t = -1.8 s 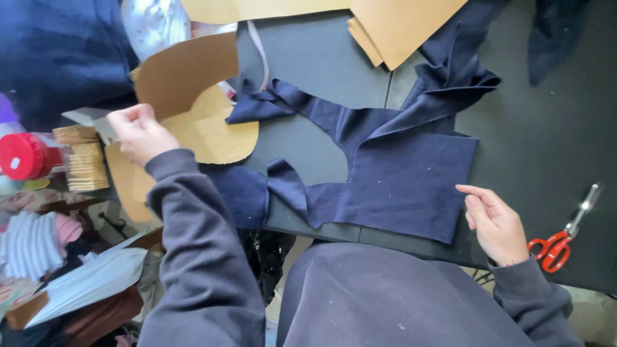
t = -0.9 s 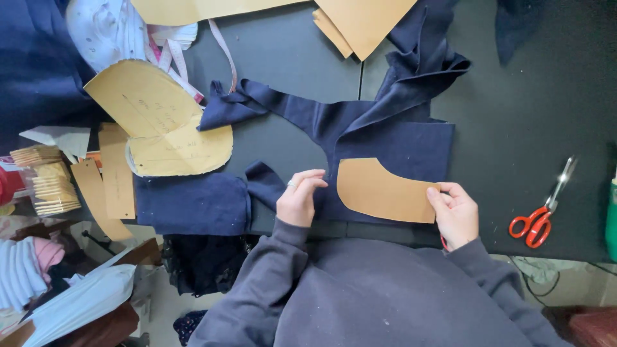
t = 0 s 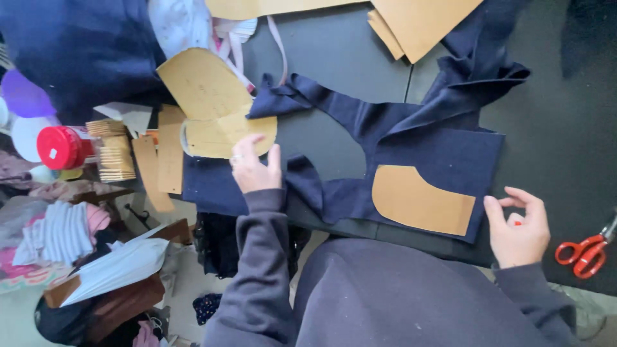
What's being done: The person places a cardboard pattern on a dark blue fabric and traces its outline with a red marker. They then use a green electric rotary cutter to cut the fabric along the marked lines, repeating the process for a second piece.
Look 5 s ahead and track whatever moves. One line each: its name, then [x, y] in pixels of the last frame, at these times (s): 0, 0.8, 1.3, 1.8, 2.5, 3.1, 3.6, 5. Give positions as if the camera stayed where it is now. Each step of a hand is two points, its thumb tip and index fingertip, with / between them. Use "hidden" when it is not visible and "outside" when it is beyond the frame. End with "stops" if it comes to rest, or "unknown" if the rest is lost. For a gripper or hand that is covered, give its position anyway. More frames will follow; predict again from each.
yellow curved cardboard pattern: [227, 135] [238, 142] [526, 188] [503, 183] [460, 163] [451, 160] [448, 160] [442, 156]
small red marker: [517, 223] [524, 222] [546, 222] hidden hidden hidden [506, 181] [518, 213]
left hand: [277, 148]/[260, 140] [210, 150]/[207, 149] [474, 185]/[496, 171] [459, 191]/[470, 169] [409, 136]/[421, 119] [411, 146]/[414, 116] [406, 147]/[414, 130] [389, 174]/[373, 165]
right hand: [486, 199]/[508, 191] [495, 199]/[504, 192] [509, 197]/[513, 186] [483, 234]/[506, 206] [486, 170]/[493, 165] [479, 167]/[495, 161] [479, 166]/[493, 160] [484, 196]/[496, 190]

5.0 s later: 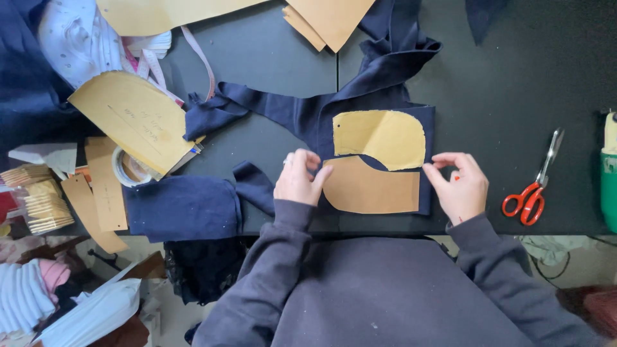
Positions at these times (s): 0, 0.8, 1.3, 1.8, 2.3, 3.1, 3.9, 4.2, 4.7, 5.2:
small red marker: [457, 177] [441, 150] [440, 146] [379, 165] [295, 184] [329, 157] [397, 171] [423, 171] [415, 215] hidden
left hand: [331, 166]/[314, 161] [336, 137]/[325, 136] [328, 140]/[331, 123] [363, 209]/[360, 184] [363, 209]/[359, 184] [359, 206]/[356, 187] [361, 206]/[362, 190] [375, 201]/[372, 190] [389, 200]/[401, 176] [317, 199]/[323, 193]
right hand: [425, 168]/[435, 160] [414, 142]/[426, 134] [413, 141]/[425, 133] [381, 169]/[383, 154] [297, 184]/[296, 180] [333, 160]/[331, 156] [399, 176]/[396, 169] [419, 174]/[418, 165] [414, 212]/[417, 210] [330, 208]/[324, 202]

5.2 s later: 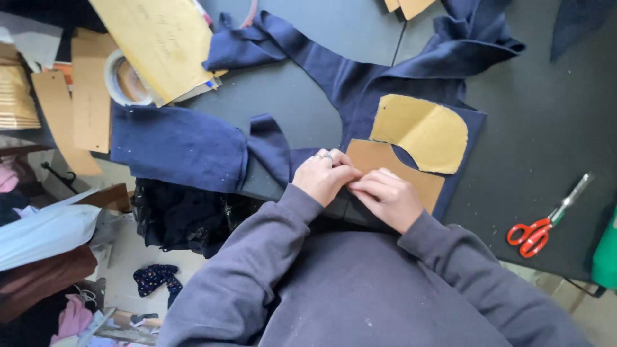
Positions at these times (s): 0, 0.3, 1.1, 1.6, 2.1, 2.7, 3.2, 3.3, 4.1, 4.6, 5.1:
brown curved cardboard pattern: [391, 177] [391, 177] [391, 177] [395, 185] [270, 50] outside stops
small red marker: hidden hidden [442, 218] [449, 199] [516, 205] [545, 209] [503, 162] [498, 159] [425, 87] [370, 76] [499, 77]
left hand: [346, 178]/[355, 174] [340, 177]/[354, 173] [342, 178]/[355, 174] [357, 182]/[352, 166] [237, 100]/[223, 90] [410, 91]/[392, 66] [408, 156]/[425, 137] [408, 157]/[428, 133] [430, 171]/[430, 132] [430, 168]/[426, 129] [434, 164]/[434, 124]
right hand: [359, 192]/[356, 184] [359, 202]/[354, 195] [440, 224]/[437, 216] [453, 197]/[452, 190] [496, 197]/[502, 189] [501, 201]/[504, 195] [466, 162]/[466, 155] [465, 161]/[464, 153] [414, 107]/[413, 102] [372, 95]/[373, 90] [483, 99]/[484, 93]

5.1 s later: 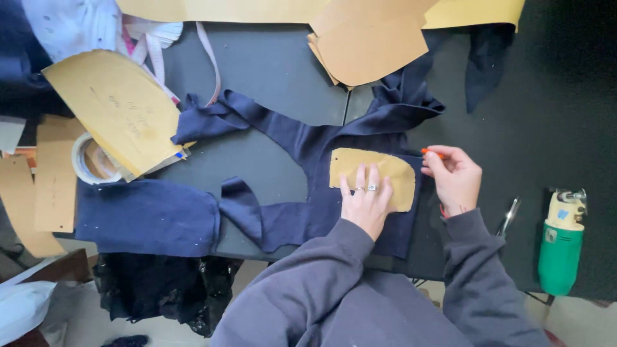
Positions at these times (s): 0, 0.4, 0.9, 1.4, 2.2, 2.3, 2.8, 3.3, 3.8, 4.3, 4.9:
yellow curved cardboard pattern: [374, 176] [374, 176] [374, 176] [374, 176] [374, 176] [374, 176] [374, 176] [369, 178] [375, 198] [330, 95] [330, 95]
small red marker: [431, 152] [409, 170] [412, 226] [400, 227] [380, 203] [352, 198] [358, 210] [446, 220] stops
green electric rotary cutter: [562, 241] [562, 241] [562, 241] [562, 241] [562, 241] [562, 241] [562, 241] [562, 241] [558, 230] [553, 263] [425, 337]
left hand: [394, 211]/[388, 178] [392, 204]/[404, 184] [395, 214]/[407, 185] [383, 207]/[400, 186] [330, 181]/[335, 181] [328, 181]/[331, 181] [323, 185]/[329, 182] [334, 182]/[327, 156] [335, 202]/[330, 197] [325, 155]/[303, 126] [375, 271]/[391, 257]
right hand: [424, 156]/[424, 151] [407, 174]/[410, 171] [404, 222]/[411, 226] [393, 222]/[394, 218] [376, 197]/[376, 193] [351, 193]/[352, 189] [364, 208]/[367, 205] [437, 214]/[441, 209] [533, 251]/[570, 255] [532, 262]/[555, 260] [409, 345]/[417, 323]

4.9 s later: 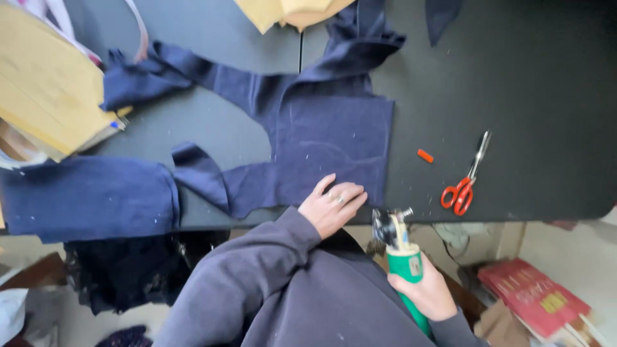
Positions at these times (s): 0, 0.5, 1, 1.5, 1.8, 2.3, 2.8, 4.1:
green electric rotary cutter: [406, 267] [393, 253] [396, 218] [415, 192] [418, 170] [401, 146] [379, 142] [343, 126]
left hand: [352, 212]/[366, 195] [352, 212]/[369, 196] [354, 206]/[366, 192] [355, 198]/[364, 186] [356, 195]/[359, 186] [356, 193]/[357, 187] [353, 190]/[356, 186] [352, 186]/[355, 183]
right hand: [392, 277]/[399, 256] [382, 253]/[388, 244] [389, 220]/[394, 218] [410, 199]/[413, 186] [418, 186]/[413, 152] [418, 165]/[406, 137] [399, 161]/[387, 133] [371, 140]/[358, 110]

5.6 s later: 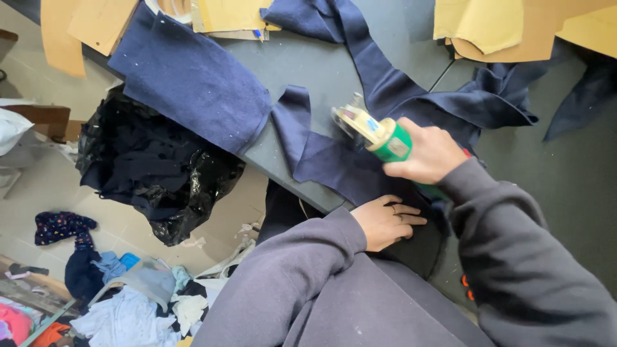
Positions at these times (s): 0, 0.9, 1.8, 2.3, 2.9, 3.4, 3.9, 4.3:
green electric rotary cutter: [388, 141] [448, 267] [437, 261] [437, 263] [436, 264] [431, 259] stops
left hand: [397, 239]/[404, 235] [361, 238]/[376, 231] [363, 236]/[379, 226] [363, 237]/[378, 227] [366, 235]/[384, 226] [364, 237]/[380, 229] stops
right hand: [391, 170]/[398, 139] [445, 290]/[448, 262] [433, 283]/[439, 255] [434, 285]/[441, 259] [432, 286]/[437, 258] [426, 282]/[433, 253] [423, 279]/[431, 252] [422, 276]/[431, 250]

